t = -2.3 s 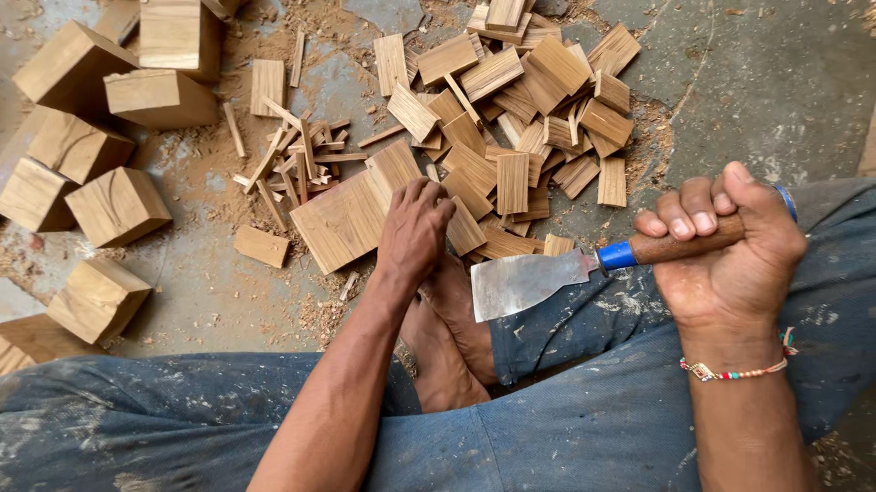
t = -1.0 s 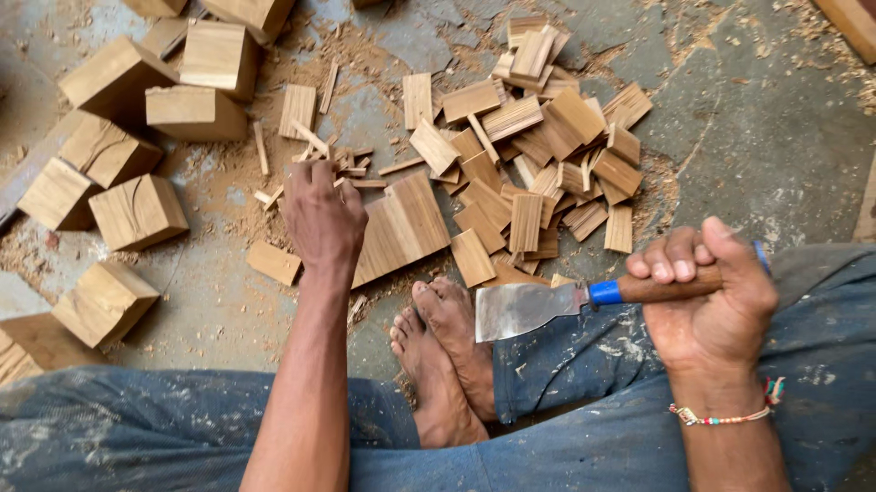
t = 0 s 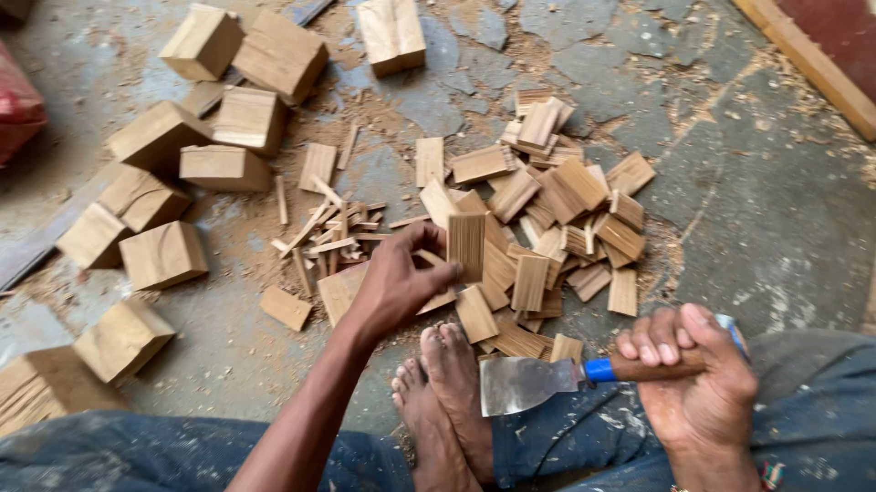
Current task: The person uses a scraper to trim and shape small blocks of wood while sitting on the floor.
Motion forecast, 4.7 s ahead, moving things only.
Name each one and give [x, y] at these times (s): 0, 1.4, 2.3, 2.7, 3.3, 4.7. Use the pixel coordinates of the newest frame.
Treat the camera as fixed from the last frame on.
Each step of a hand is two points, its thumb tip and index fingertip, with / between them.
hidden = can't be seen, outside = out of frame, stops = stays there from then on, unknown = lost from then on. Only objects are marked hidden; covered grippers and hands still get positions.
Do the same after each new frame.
wide chisel with wooden handle and blue rings: [609, 369] [597, 322] [591, 323] [447, 258] [424, 257] [556, 270]
thin wooden tile: [465, 247] [414, 301] [404, 273] [399, 275] [400, 271] [401, 279]
left hand: [457, 271]/[448, 251] [428, 295]/[434, 269] [423, 260]/[428, 253] [420, 263]/[424, 256] [403, 270]/[421, 249] [417, 269]/[433, 253]
right hand: [697, 315]/[692, 348] [634, 290]/[625, 299] [635, 283]/[634, 316] [470, 215]/[483, 246] [420, 202]/[447, 232] [618, 206]/[633, 246]

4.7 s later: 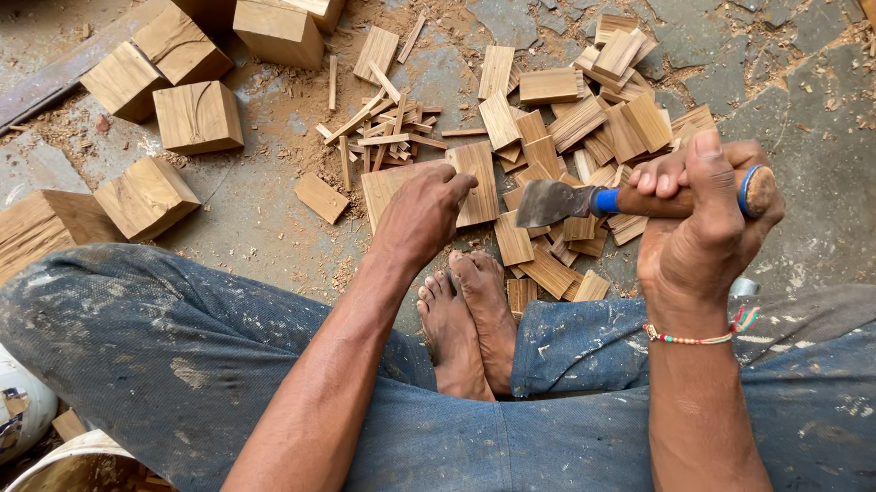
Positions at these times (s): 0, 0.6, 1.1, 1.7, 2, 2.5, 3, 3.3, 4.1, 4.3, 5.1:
wide chisel with wooden handle and blue rings: [619, 201] [603, 202] [553, 171] [500, 157] [474, 147] [472, 121] [482, 144] [474, 120] [499, 153] [468, 149] [489, 167]
left hand: [450, 194]/[469, 181] [461, 184]/[451, 190] [445, 196]/[448, 184] [453, 196]/[454, 183] [451, 196]/[451, 182] [449, 188]/[451, 180] [454, 188]/[456, 181] [452, 186]/[453, 185] [453, 174]/[457, 182] [442, 192]/[443, 189] [454, 186]/[457, 180]
right hand: [707, 139]/[706, 187] [681, 143]/[679, 189] [603, 104]/[606, 137] [468, 106]/[493, 139] [419, 112]/[452, 130] [441, 39]/[451, 62] [458, 65]/[490, 105] [438, 21]/[450, 60] [453, 96]/[477, 143] [432, 79]/[464, 122] [473, 128]/[498, 159]

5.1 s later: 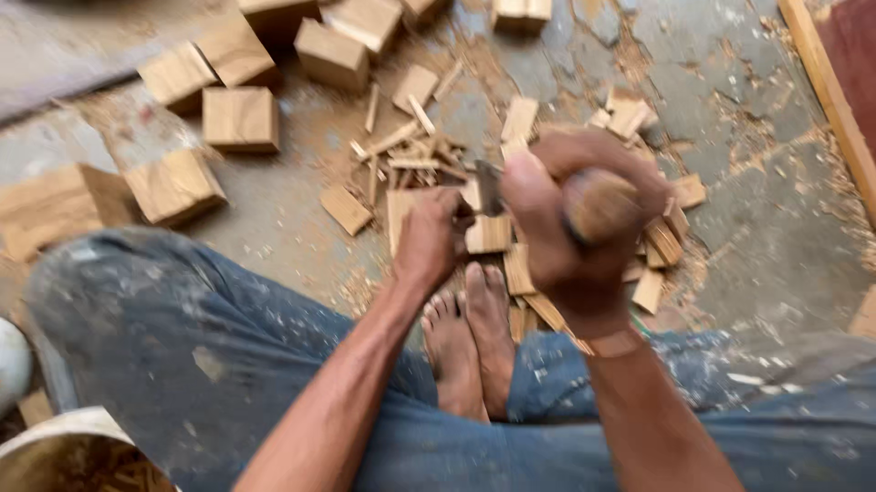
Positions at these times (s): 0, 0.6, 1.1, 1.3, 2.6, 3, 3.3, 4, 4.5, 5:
wide chisel with wooden handle and blue rings: [527, 194] [513, 190] [510, 189] [499, 206] [520, 175] [490, 192] [519, 169] [501, 169] [488, 167] [491, 165]
thin wooden tile: [467, 217] [463, 219] [465, 217] [458, 212] [461, 207] [449, 214] stops
left hand: [464, 219]/[467, 213] [453, 221]/[455, 229] [459, 215]/[469, 224] [444, 214]/[452, 207] stops
right hand: [518, 159]/[536, 188] [499, 149]/[517, 184] [497, 143]/[512, 172] [488, 163]/[498, 187] [533, 101]/[547, 149] [491, 143]/[500, 169] [539, 110]/[550, 149] [499, 99]/[516, 145] [467, 92]/[479, 124] [472, 93]/[490, 131]

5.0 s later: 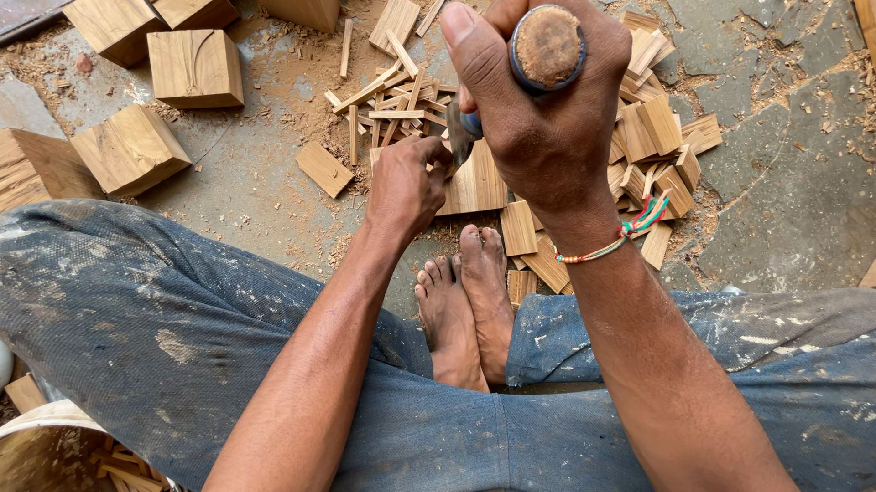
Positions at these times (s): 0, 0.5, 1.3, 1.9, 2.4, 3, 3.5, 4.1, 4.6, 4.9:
wide chisel with wooden handle and blue rings: [482, 113] [492, 113] [504, 162] [487, 120] [479, 125] [489, 120] [480, 118] [500, 123] [473, 132] [472, 135]
thin wooden tile: [438, 167] [441, 164] [438, 171] [436, 171] [434, 169] [440, 162] [436, 163] [426, 169] [419, 170] [418, 171]
left hand: [441, 166]/[448, 162] [438, 160]/[449, 160] [433, 169]/[437, 166] [439, 165]/[446, 164] [440, 165]/[446, 157] [438, 154]/[444, 157] [436, 159]/[442, 157] [431, 164]/[437, 159] [427, 171]/[428, 165] [427, 168]/[429, 164]
right hand: [456, 22]/[480, 71] [470, 38]/[489, 87] [508, 99]/[523, 137] [475, 35]/[496, 93] [471, 47]/[491, 103] [470, 22]/[490, 76] [465, 51]/[486, 95] [499, 44]/[516, 95] [464, 43]/[485, 104] [461, 49]/[481, 109]

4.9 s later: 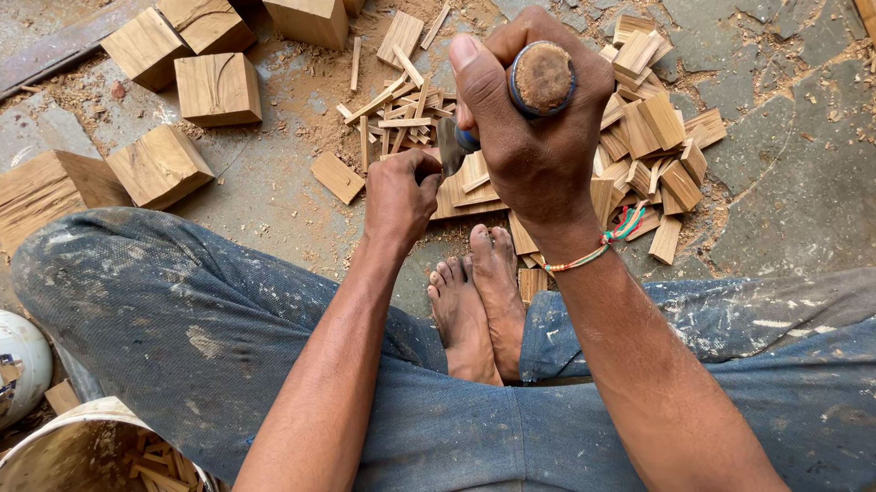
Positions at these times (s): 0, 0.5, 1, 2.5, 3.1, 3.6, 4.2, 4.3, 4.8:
wide chisel with wooden handle and blue rings: [476, 131] [483, 128] [463, 162] [650, 296] [638, 297] [627, 301] [647, 280] [648, 274] [636, 264]
pale rectangular wooden tile: hidden hidden hidden hidden hidden [553, 152] [461, 212] [470, 212] [463, 216]
narrow wooden strip: [475, 200] [475, 200] hidden [457, 187] hidden hidden hidden hidden hidden
left hand: [436, 176]/[437, 172] [436, 159]/[442, 165] [423, 164]/[430, 158] [436, 199]/[430, 191] [528, 162]/[510, 141] [562, 160]/[551, 148] [461, 182]/[471, 188] [469, 186]/[473, 191] [459, 204]/[451, 178]
right hand: [462, 51]/[484, 107] [441, 41]/[464, 83] [446, 95]/[453, 129] [754, 265]/[738, 302] [733, 259]/[724, 287] [715, 261]/[709, 289] [734, 259]/[728, 291] [713, 256]/[704, 282] [667, 234]/[656, 252]

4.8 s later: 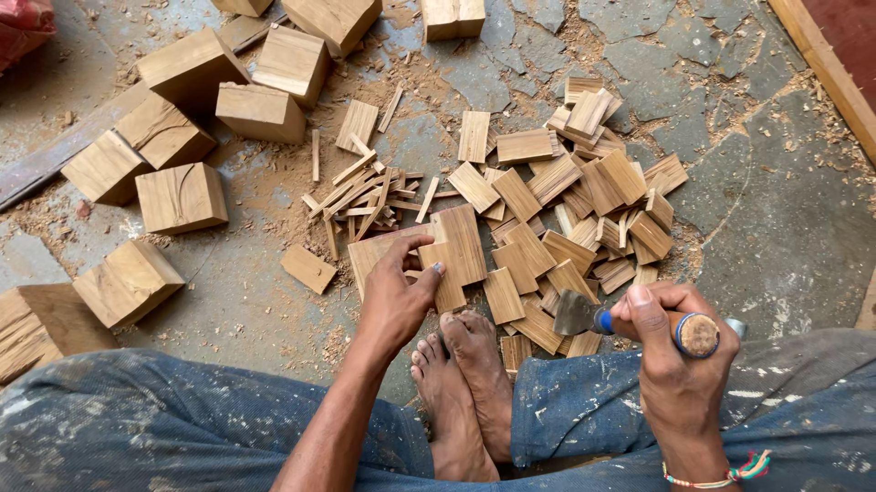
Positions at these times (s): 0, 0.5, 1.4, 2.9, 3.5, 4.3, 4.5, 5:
wide chisel with wooden handle and blue rings: [615, 323] [623, 329] [606, 325] [603, 319] [605, 318] [568, 255] [500, 229] [469, 225]
pale rectangular wooden tile: [442, 276] [509, 196] [514, 187] [514, 187] [514, 187] [514, 187] hidden hidden
small brown wooden tile: hidden hidden [462, 282] [418, 240] [411, 241] [437, 235] stops
left hand: [436, 268]/[426, 240] [530, 220]/[508, 186] [459, 292]/[472, 275] [421, 264]/[417, 222] [415, 252]/[415, 234] [434, 239]/[437, 234] stops
right hand: [640, 291]/[633, 308] [661, 306]/[648, 320] [616, 307]/[612, 321] [608, 293]/[611, 308] [609, 289]/[611, 307] [634, 221]/[644, 245] [526, 171]/[536, 207] [459, 169]/[478, 208]

